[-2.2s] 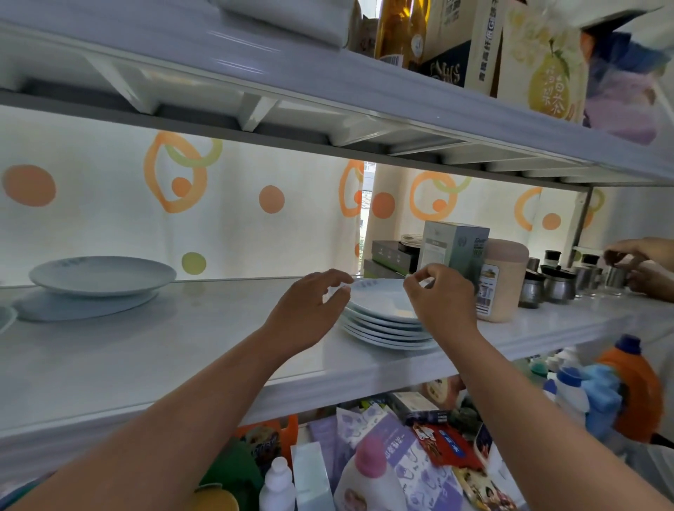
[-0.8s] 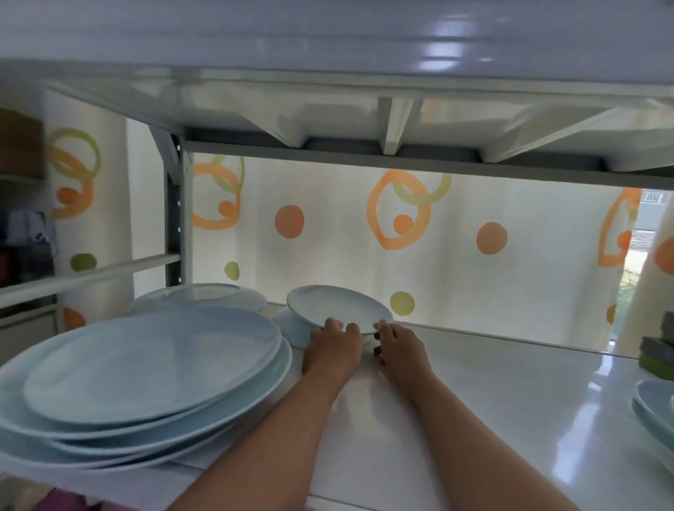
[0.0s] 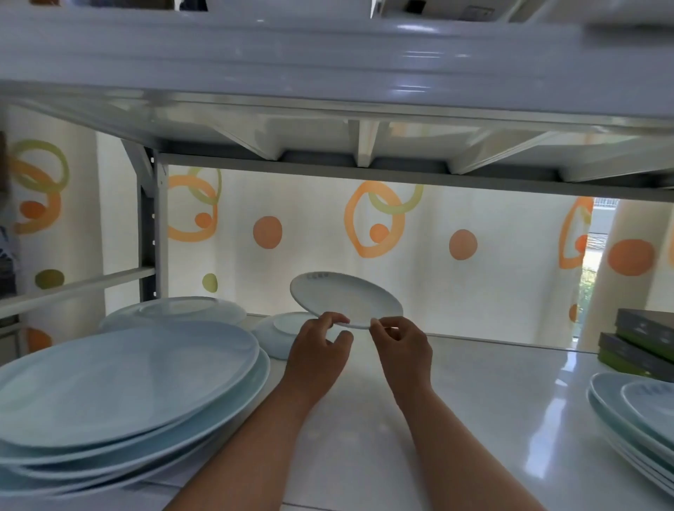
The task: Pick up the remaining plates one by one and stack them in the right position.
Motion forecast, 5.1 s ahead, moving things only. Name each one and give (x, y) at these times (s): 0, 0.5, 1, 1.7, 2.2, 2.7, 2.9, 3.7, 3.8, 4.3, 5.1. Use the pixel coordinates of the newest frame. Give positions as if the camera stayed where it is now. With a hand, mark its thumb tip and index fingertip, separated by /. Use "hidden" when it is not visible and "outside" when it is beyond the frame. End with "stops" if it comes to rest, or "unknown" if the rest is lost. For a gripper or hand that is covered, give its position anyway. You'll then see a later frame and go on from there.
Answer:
pale blue plate: (347, 298) (419, 313) (615, 347) outside outside (597, 371) stops
pale blue plate: (284, 334) (284, 334) (284, 334) (284, 334) (284, 334) (284, 334) (284, 334) (294, 326) (293, 328) (326, 336) (329, 341)
left hand: (346, 329)/(353, 319) (421, 348)/(428, 318) (591, 385)/(585, 340) outside (662, 436)/(664, 403) (497, 378)/(496, 363) (411, 360)/(408, 351) (310, 332)/(294, 327) (305, 330)/(291, 324) (297, 331)/(284, 331) (297, 322)/(291, 327)
right hand: (374, 319)/(373, 325) (460, 327)/(454, 324) outside outside outside (586, 380)/(587, 386) (474, 373)/(482, 364) (303, 358)/(309, 335) (303, 357)/(310, 336) (304, 360)/(318, 343) (315, 376)/(339, 338)

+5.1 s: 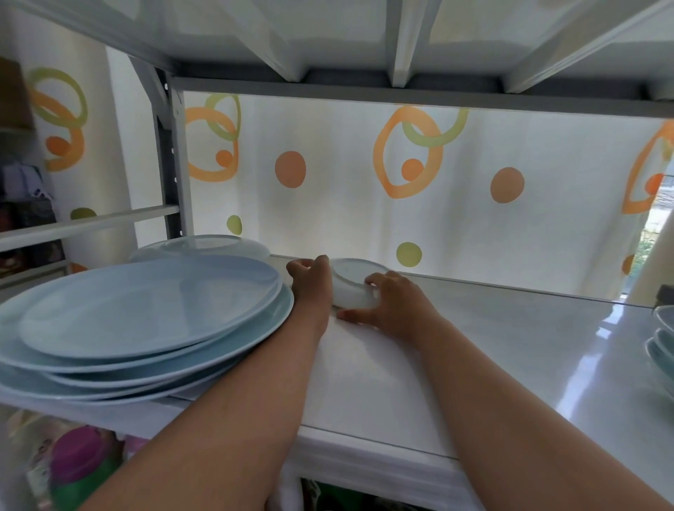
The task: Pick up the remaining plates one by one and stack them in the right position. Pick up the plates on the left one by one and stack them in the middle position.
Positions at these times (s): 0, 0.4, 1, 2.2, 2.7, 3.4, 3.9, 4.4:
pale blue plate: (355, 281) (370, 251) (436, 240) outside outside outside outside hidden
left hand: (322, 259)/(315, 264) (341, 244)/(337, 231) (379, 254)/(373, 238) outside outside (652, 282)/(630, 259) (342, 214)/(340, 215) (121, 201)/(134, 217)
right hand: (340, 313)/(366, 279) (403, 261)/(399, 258) (485, 249)/(482, 243) outside outside outside (390, 256)/(388, 248) (296, 248)/(284, 239)

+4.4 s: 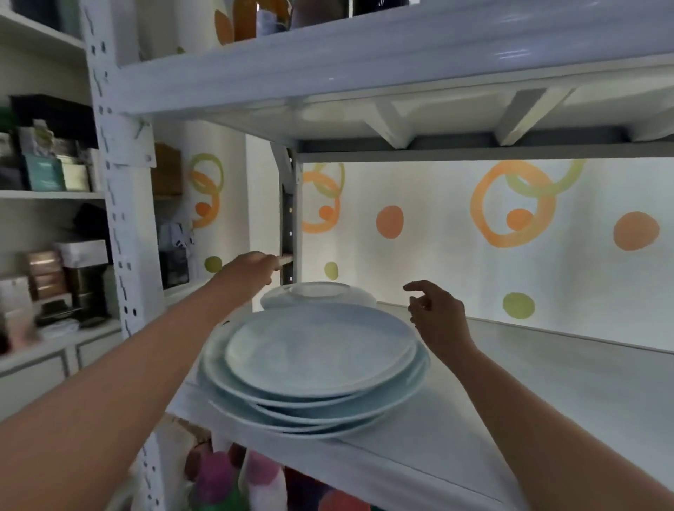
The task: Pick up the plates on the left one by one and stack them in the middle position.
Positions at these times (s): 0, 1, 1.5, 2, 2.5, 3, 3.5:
pale blue plate: (321, 293) (323, 292) (355, 287) (369, 265) (354, 232) (358, 228) (301, 305)
left hand: (275, 259)/(279, 271) (245, 276)/(263, 283) (255, 277)/(270, 281) (243, 266)/(265, 268) (277, 253)/(288, 246) (272, 242)/(283, 237) (220, 282)/(247, 305)
right hand: (414, 300)/(402, 290) (369, 309)/(370, 282) (412, 306)/(408, 287) (429, 266)/(432, 278) (438, 234)/(439, 250) (440, 275)/(422, 286) (381, 333)/(373, 328)

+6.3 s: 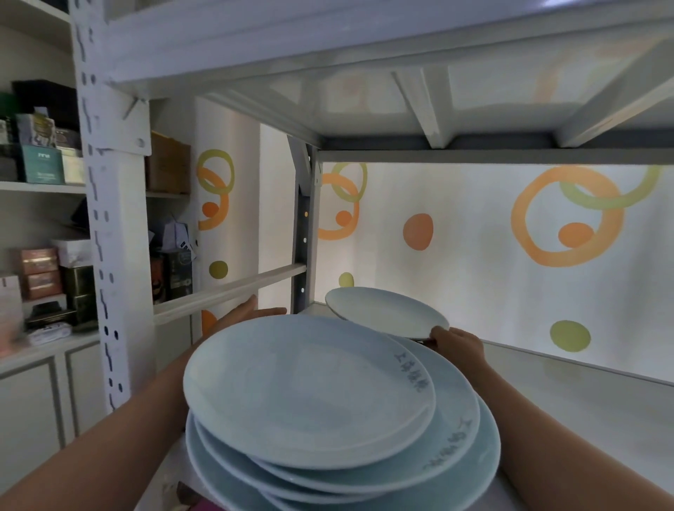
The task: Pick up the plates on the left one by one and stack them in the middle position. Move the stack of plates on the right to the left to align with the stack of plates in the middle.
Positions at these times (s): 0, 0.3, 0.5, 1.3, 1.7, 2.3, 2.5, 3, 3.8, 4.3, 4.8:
pale blue plate: (386, 313) (415, 282) (410, 273) (365, 333) (363, 332) (322, 328) stops
right hand: (436, 337)/(432, 340) (461, 310)/(459, 305) (473, 300)/(471, 293) (478, 388)/(468, 377) (478, 377)/(483, 396) (576, 374)/(554, 387) outside/(662, 378) outside unknown

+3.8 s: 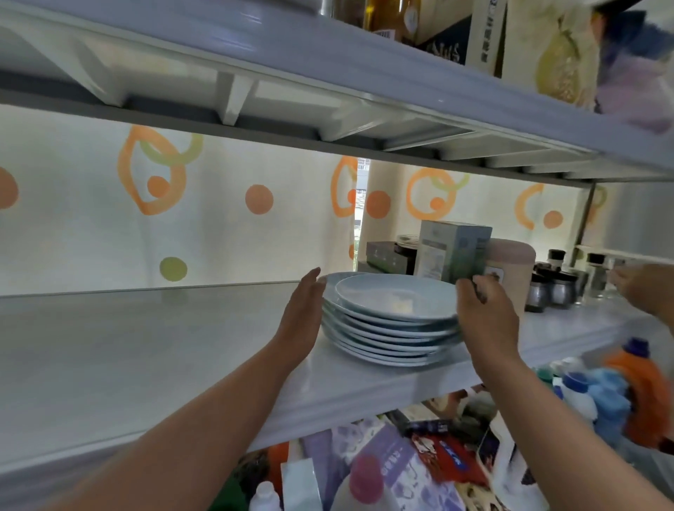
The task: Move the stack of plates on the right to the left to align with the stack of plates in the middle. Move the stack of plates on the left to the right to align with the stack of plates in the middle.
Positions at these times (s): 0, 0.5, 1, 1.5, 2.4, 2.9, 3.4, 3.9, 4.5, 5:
pale blue plate: (399, 296) (380, 296) (391, 298) (389, 301) (387, 304) (390, 308) (374, 305) (370, 305) (381, 311) (381, 311)
stack of pale blue plates: (393, 320) (381, 320) (390, 321) (386, 323) (385, 323) (387, 325) (375, 323) (369, 323) (384, 330) (384, 330)
left hand: (323, 278)/(324, 264) (319, 280)/(319, 265) (328, 283)/(326, 273) (323, 280)/(328, 279) (310, 286)/(316, 292) (331, 282)/(344, 287) (323, 295)/(327, 284) (317, 296)/(322, 290) (216, 284)/(241, 277) outside
right hand: (458, 279)/(459, 291) (460, 288)/(449, 277) unknown

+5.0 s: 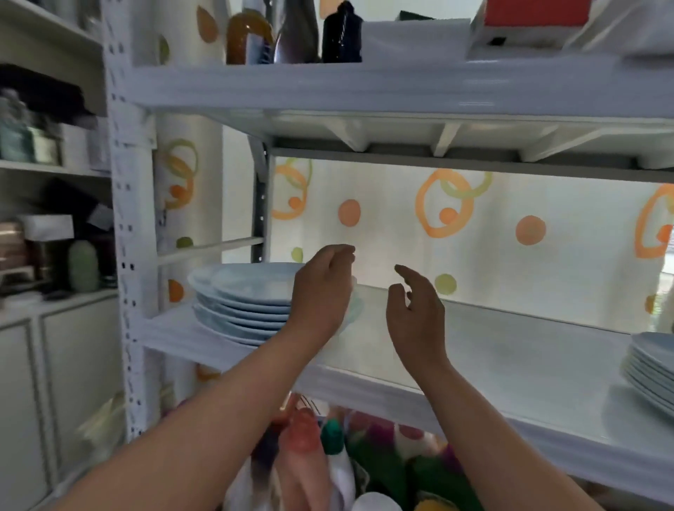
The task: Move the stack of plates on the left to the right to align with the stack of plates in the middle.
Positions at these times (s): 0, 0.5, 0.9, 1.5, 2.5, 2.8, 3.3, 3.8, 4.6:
pale blue plate: (263, 283) (263, 283) (263, 283) (283, 287) (273, 289) (273, 289) (277, 294) (284, 299) (280, 299)
stack of pale blue plates: (258, 306) (258, 306) (258, 306) (283, 309) (280, 310) (280, 310) (278, 310) (285, 313) (284, 313)
left hand: (341, 254)/(363, 247) (197, 238)/(210, 230) (192, 252)/(217, 262) (192, 264)/(209, 267) (194, 273)/(215, 286) (193, 271)/(213, 282) (203, 276)/(217, 281) (217, 287)/(236, 292) (218, 294)/(225, 290)
right hand: (400, 283)/(396, 261) (356, 271)/(346, 258) (363, 275)/(352, 264) (364, 278)/(354, 271) (377, 283)/(363, 286) (377, 284)/(365, 288) (344, 282)/(335, 275) (345, 290)/(338, 306) (347, 295)/(340, 308)

